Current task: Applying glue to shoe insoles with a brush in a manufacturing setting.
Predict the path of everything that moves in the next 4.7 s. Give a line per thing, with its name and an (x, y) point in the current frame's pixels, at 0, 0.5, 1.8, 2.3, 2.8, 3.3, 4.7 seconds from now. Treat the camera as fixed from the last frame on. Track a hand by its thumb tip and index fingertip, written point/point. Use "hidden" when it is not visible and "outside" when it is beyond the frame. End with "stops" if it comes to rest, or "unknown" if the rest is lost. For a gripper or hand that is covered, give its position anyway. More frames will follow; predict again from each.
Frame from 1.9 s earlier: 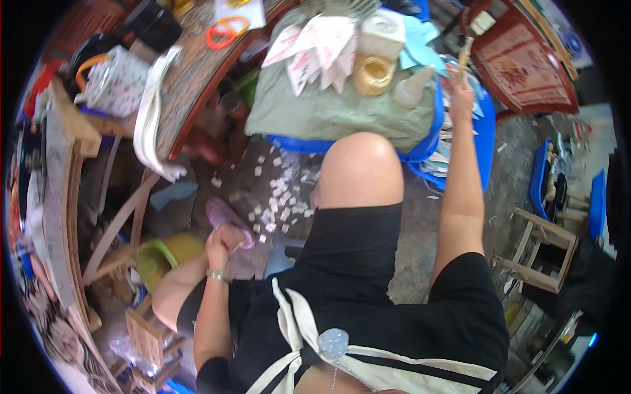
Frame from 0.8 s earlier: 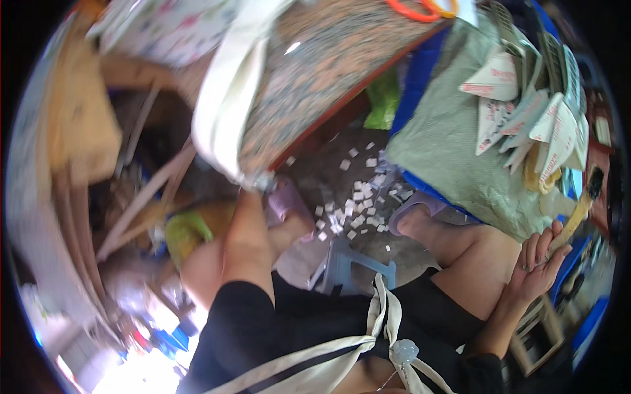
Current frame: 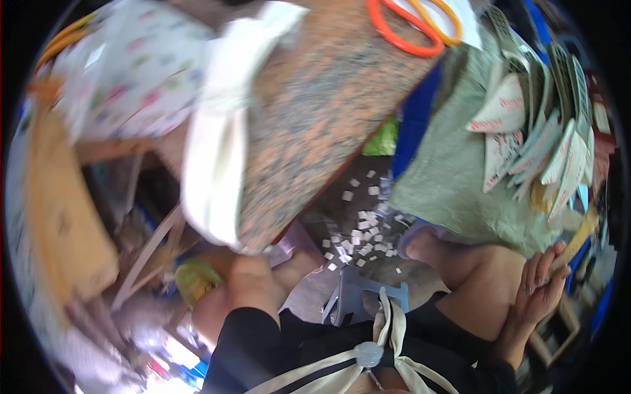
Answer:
wooden-handled glue brush: (580, 236) (566, 212) outside (365, 387) (355, 346) (539, 169) hidden
stack of blue and olive insoles: hidden (240, 245) outside outside (306, 372) (265, 320) outside
pale rubber band: hidden hidden hidden (299, 374) (331, 358) (502, 194) hidden
left hand: (320, 158)/(316, 157) (228, 231)/(231, 229) (232, 370)/(258, 367) (252, 376)/(301, 365) (270, 326)/(303, 312) (264, 289)/(279, 261) outside
right hand: (569, 268)/(555, 240) (536, 229)/(531, 202) outside/(272, 390) (331, 386)/(325, 381) (350, 364)/(349, 358) (498, 230)/(493, 214) (544, 385)/(549, 341)

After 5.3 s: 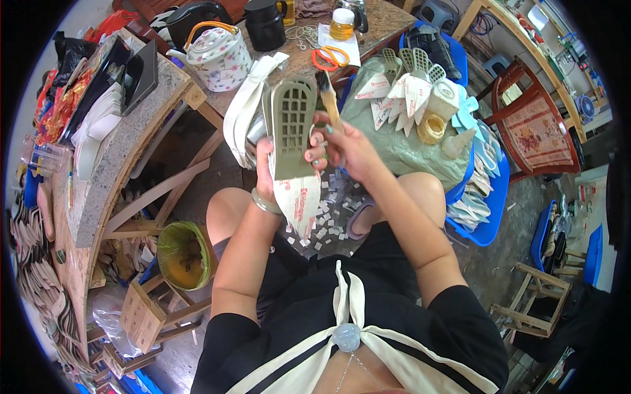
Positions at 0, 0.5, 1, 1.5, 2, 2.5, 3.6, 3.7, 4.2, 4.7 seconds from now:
wooden-handled glue brush: (329, 101) (320, 30) (360, 20) (466, 146) (450, 134) (440, 126) (423, 153) (387, 160) (322, 192) (353, 158)
stack of blue and olive insoles: (293, 148) (280, 152) (291, 85) (274, 79) (275, 105) stops
blue insole with olive and white underside: hidden hidden hidden hidden (343, 185) (341, 199) (328, 168) (318, 165) (292, 171) (298, 185)
left hand: (270, 139)/(318, 117) (277, 152)/(281, 139) (294, 98)/(272, 78) (276, 71)/(258, 61) (343, 175)/(363, 172) (335, 248)/(341, 235) (310, 195)/(314, 187) (297, 194)/(301, 186) (272, 201)/(278, 195) (277, 216)/(282, 211)
right hand: (329, 129)/(318, 116) (323, 54)/(316, 45) (359, 43)/(353, 33) (468, 167)/(460, 160) (452, 154)/(447, 148) (448, 131)/(449, 130) (427, 163)/(429, 160) (403, 175)/(396, 174) (347, 206)/(345, 195) (370, 174)/(369, 166)

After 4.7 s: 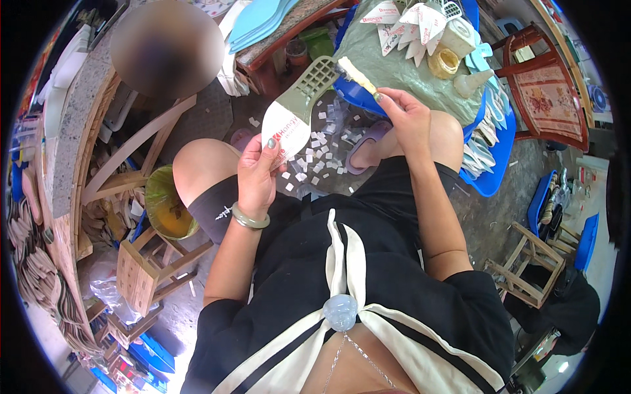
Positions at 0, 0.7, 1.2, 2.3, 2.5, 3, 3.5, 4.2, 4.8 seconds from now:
wooden-handled glue brush: (361, 79) (322, 126) (356, 90) (327, 96) (306, 128) (411, 67) (448, 63) (399, 92) (349, 95)
blue insole with olive and white underside: (297, 105) (316, 115) (306, 124) (292, 107) (293, 107) (309, 121) (300, 110) (314, 91) (304, 104)
left hand: (271, 141)/(278, 136) (295, 144)/(294, 143) (281, 159)/(280, 155) (268, 139)/(281, 141) (272, 136)/(287, 144) (292, 157)/(290, 156) (279, 141)/(276, 143) (293, 128)/(298, 127) (278, 137)/(285, 137)
right hand: (381, 98)/(379, 90) (352, 141)/(347, 132) (379, 104)/(378, 96) (348, 113)/(345, 103) (332, 141)/(327, 131) (422, 81)/(424, 77) (461, 70)/(461, 68) (415, 109)/(410, 103) (373, 113)/(369, 103)

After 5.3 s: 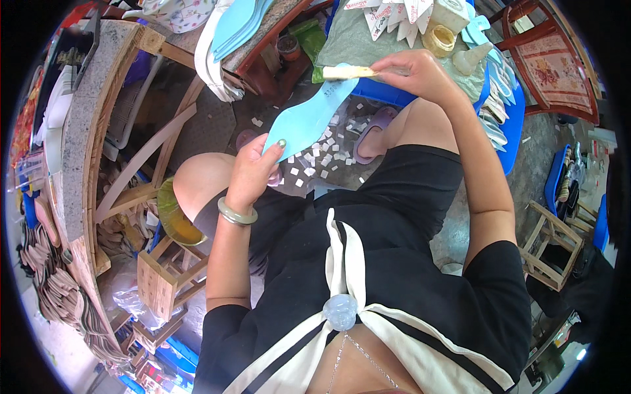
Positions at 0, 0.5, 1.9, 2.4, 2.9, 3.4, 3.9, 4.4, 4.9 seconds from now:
wooden-handled glue brush: (353, 72) (309, 111) (407, 96) (509, 133) (509, 125) (485, 73) (449, 42) (444, 46) (377, 104)
blue insole with olive and white underside: (310, 116) (315, 109) (346, 24) (485, 21) (481, 22) (481, 22) (481, 22) (481, 22) hidden
blue insole with olive and white underside: (233, 20) (233, 20) (233, 20) (233, 20) (233, 20) (235, 9) (204, 8) (328, 65) (326, 70)
left hand: (282, 141)/(287, 144) (291, 143)/(293, 147) (317, 63)/(321, 59) (476, 25)/(473, 27) (420, 29)/(412, 20) (234, 38)/(217, 27) (200, 21)/(197, 20) (317, 96)/(315, 89) (312, 101)/(310, 95)
right hand: (385, 75)/(378, 68) (342, 117)/(334, 108) (427, 122)/(417, 109) (510, 159)/(508, 145) (509, 149)/(504, 133) (491, 106)/(485, 91) (461, 50)/(460, 49) (452, 63)/(453, 60) (404, 128)/(401, 113)

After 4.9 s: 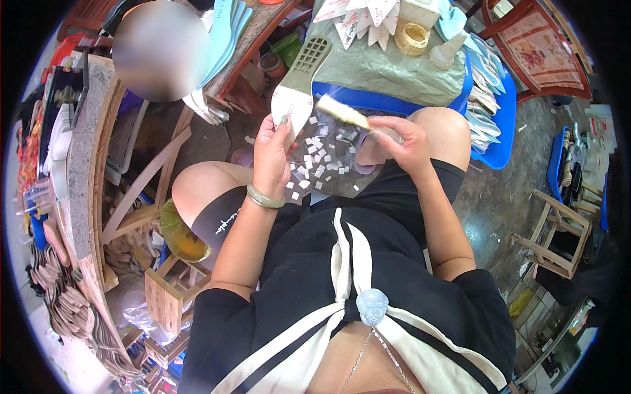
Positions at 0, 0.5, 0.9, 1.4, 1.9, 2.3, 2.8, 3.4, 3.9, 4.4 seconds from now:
wooden-handled glue brush: (347, 114) (342, 78) (335, 85) (314, 123) (353, 90) (349, 74) (328, 66) (345, 70) (304, 131) (414, 48)
blue insole with olive and white underside: (298, 87) (284, 108) (300, 122) (300, 122) (294, 126) (280, 118) (292, 112) (296, 113) (293, 112) (292, 130)
left hand: (286, 120)/(285, 113) (269, 144)/(268, 135) (283, 149)/(283, 141) (281, 156)/(276, 156) (271, 161)/(268, 160) (264, 148)/(276, 150) (288, 153)/(290, 155) (293, 152)/(293, 152) (295, 156)/(297, 152) (278, 160)/(266, 149)
right hand: (377, 134)/(373, 120) (364, 97)/(363, 87) (359, 99)/(357, 89) (341, 135)/(337, 125) (371, 101)/(369, 99) (372, 93)/(367, 85) (351, 80)/(350, 70) (366, 84)/(366, 74) (330, 146)/(325, 136) (427, 69)/(427, 63)

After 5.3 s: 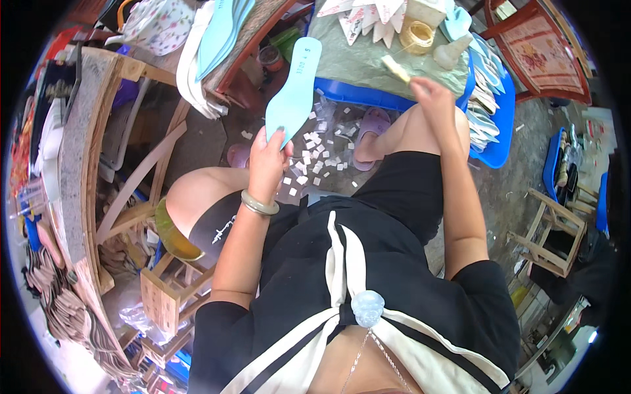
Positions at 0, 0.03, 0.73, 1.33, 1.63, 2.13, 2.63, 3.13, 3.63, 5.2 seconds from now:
wooden-handled glue brush: (398, 71) (388, 76) (353, 77) (356, 77) (356, 79) (297, 123) (357, 77) (367, 98) (471, 103) (434, 47)
blue insole with olive and white underside: (294, 94) (293, 95) (291, 107) (289, 116) (300, 129) (309, 126) (302, 123) (341, 73) (461, 2) hidden
blue insole with olive and white underside: (216, 33) (216, 33) (216, 33) (216, 33) (216, 33) (216, 33) (216, 33) (216, 33) (216, 33) (210, 14)
left hand: (281, 131)/(284, 131) (280, 131)/(284, 130) (266, 146)/(270, 143) (261, 154)/(267, 149) (266, 157)/(271, 151) (284, 155)/(289, 151) (276, 155)/(281, 151) (312, 103)/(317, 101) (445, 3)/(443, 6) (194, 49)/(191, 41)
right hand: (414, 83)/(413, 77) (405, 91)/(404, 82) (374, 88)/(372, 81) (383, 90)/(380, 81) (387, 83)/(381, 76) (332, 123)/(320, 115) (381, 88)/(378, 79) (391, 125)/(387, 113) (477, 130)/(473, 115) (448, 61)/(447, 56)

